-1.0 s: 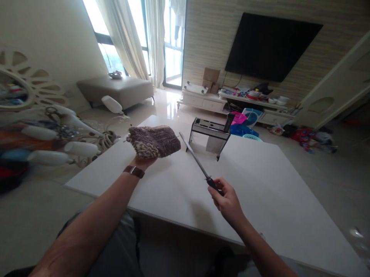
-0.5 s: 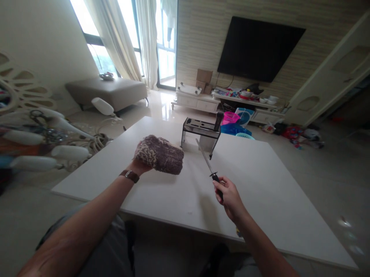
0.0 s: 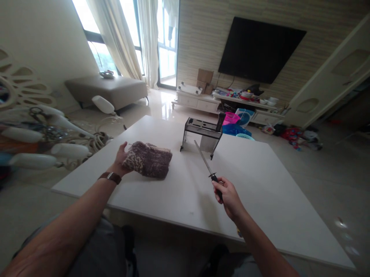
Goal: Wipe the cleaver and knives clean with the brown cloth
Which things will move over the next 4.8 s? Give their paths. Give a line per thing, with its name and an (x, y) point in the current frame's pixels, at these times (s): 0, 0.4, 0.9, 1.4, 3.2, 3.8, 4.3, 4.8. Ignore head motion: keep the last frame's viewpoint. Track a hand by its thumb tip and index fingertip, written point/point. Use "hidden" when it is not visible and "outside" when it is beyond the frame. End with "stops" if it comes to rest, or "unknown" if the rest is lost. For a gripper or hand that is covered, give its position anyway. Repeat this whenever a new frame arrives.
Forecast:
brown patterned cloth: (149, 160) (148, 161) (136, 160) (137, 160) (146, 162) (147, 162) stops
black-handled sharpening steel: (209, 170) (203, 178) (228, 191) (227, 196) (221, 200) stops
black-handled cleaver: (209, 142) (209, 142) (209, 142) (209, 142) (200, 155) (199, 164) (200, 166) (207, 169)
left hand: (132, 142)/(145, 148) (138, 157)/(138, 145) (159, 163)/(162, 158) (161, 168)/(163, 164) (144, 161)/(145, 152) (140, 163)/(138, 152) unknown
right hand: (212, 181)/(215, 184) (209, 190)/(212, 192) (233, 197)/(234, 201) (233, 196)/(238, 198) (212, 131)/(217, 125) (208, 146)/(213, 140) (212, 160)/(215, 155) (227, 173)/(228, 169)

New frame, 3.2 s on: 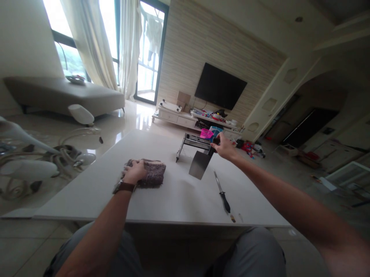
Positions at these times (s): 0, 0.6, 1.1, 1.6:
black-handled cleaver: (201, 162) (198, 170) (200, 171) (204, 173)
left hand: (147, 172)/(145, 164) (141, 175)/(137, 165) unknown
right hand: (211, 144)/(214, 139) (208, 154)/(211, 150) (212, 165)/(214, 161) (222, 173)/(223, 170)

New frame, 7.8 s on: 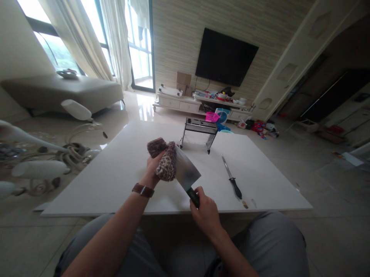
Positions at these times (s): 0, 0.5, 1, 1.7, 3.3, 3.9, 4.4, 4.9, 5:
brown patterned cloth: (164, 158) (168, 158) (179, 168) (171, 160) hidden (152, 152) (172, 166) (170, 160) (182, 169)
black-handled cleaver: (187, 171) (202, 157) (186, 155) (184, 161) (181, 167) (175, 172) (192, 180) (196, 159) (193, 160)
left hand: (168, 150)/(166, 150) (163, 147)/(170, 146) (182, 158)/(184, 158) (174, 153)/(171, 152) unknown
right hand: (194, 201)/(193, 197) (209, 184)/(205, 183) (194, 181)/(191, 185) (186, 182)/(188, 188) (184, 187)/(186, 188) (190, 192)/(190, 190) (209, 192)/(208, 190) (204, 185)/(207, 185) (197, 186)/(200, 184)

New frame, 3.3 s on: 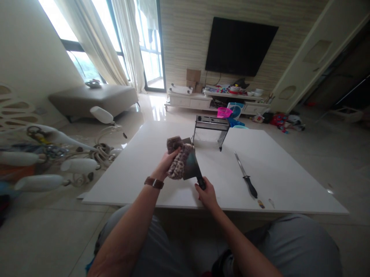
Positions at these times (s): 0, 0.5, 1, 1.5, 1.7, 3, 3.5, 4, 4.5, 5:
brown patterned cloth: hidden (165, 150) (183, 164) (181, 157) (193, 167) hidden (199, 168) (179, 154) (196, 165) (190, 155)
black-handled cleaver: (192, 165) (187, 169) (203, 177) (207, 157) (204, 158) (203, 154) (199, 143) (197, 167) (208, 161) (199, 172)
right hand: (196, 184)/(198, 185) (202, 189)/(202, 187) (221, 190)/(219, 188) (215, 183)/(218, 182) (208, 183)/(211, 182) (206, 178)/(208, 179) (203, 182)/(206, 179) (204, 194)/(206, 195) (205, 188)/(208, 188) (202, 194)/(205, 193)

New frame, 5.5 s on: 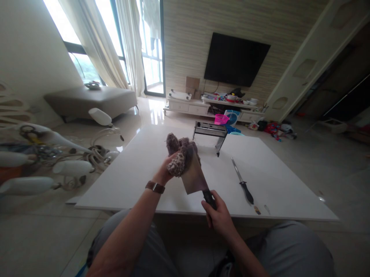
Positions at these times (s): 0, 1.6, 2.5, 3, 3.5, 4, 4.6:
brown patterned cloth: (179, 154) (173, 151) (175, 155) (182, 160) (182, 157) (173, 154) (184, 159)
black-handled cleaver: (194, 174) (217, 165) (193, 168) (202, 160) (197, 169) (199, 161) (197, 165)
left hand: (183, 153)/(184, 151) (163, 146)/(167, 143) (175, 149)/(176, 147) (184, 155)/(189, 153) (183, 153)/(180, 150) (173, 146)/(178, 145) (185, 153)/(184, 152)
right hand: (201, 200)/(204, 200) (220, 193)/(219, 195) (194, 197)/(197, 200) (199, 190)/(201, 194) (192, 196)/(194, 200) (198, 191)/(200, 196) (192, 192)/(193, 195)

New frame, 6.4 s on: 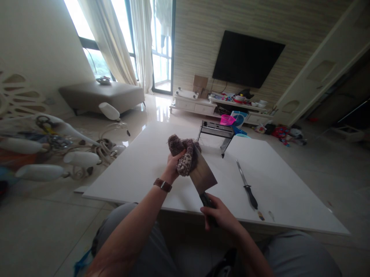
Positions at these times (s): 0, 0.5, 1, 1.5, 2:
brown patterned cloth: (184, 155) (178, 148) (187, 164) (186, 155) (190, 170)
black-handled cleaver: (201, 172) (225, 163) (201, 156) (200, 170) (206, 190)
left hand: (187, 150)/(185, 146) (165, 142)/(175, 137) (189, 152)/(194, 154) (189, 150)/(186, 148) (194, 171)/(196, 161)
right hand: (199, 209)/(201, 203) (223, 191)/(218, 193) (208, 178)/(213, 180) (206, 191)/(210, 198) (221, 201)/(225, 209)

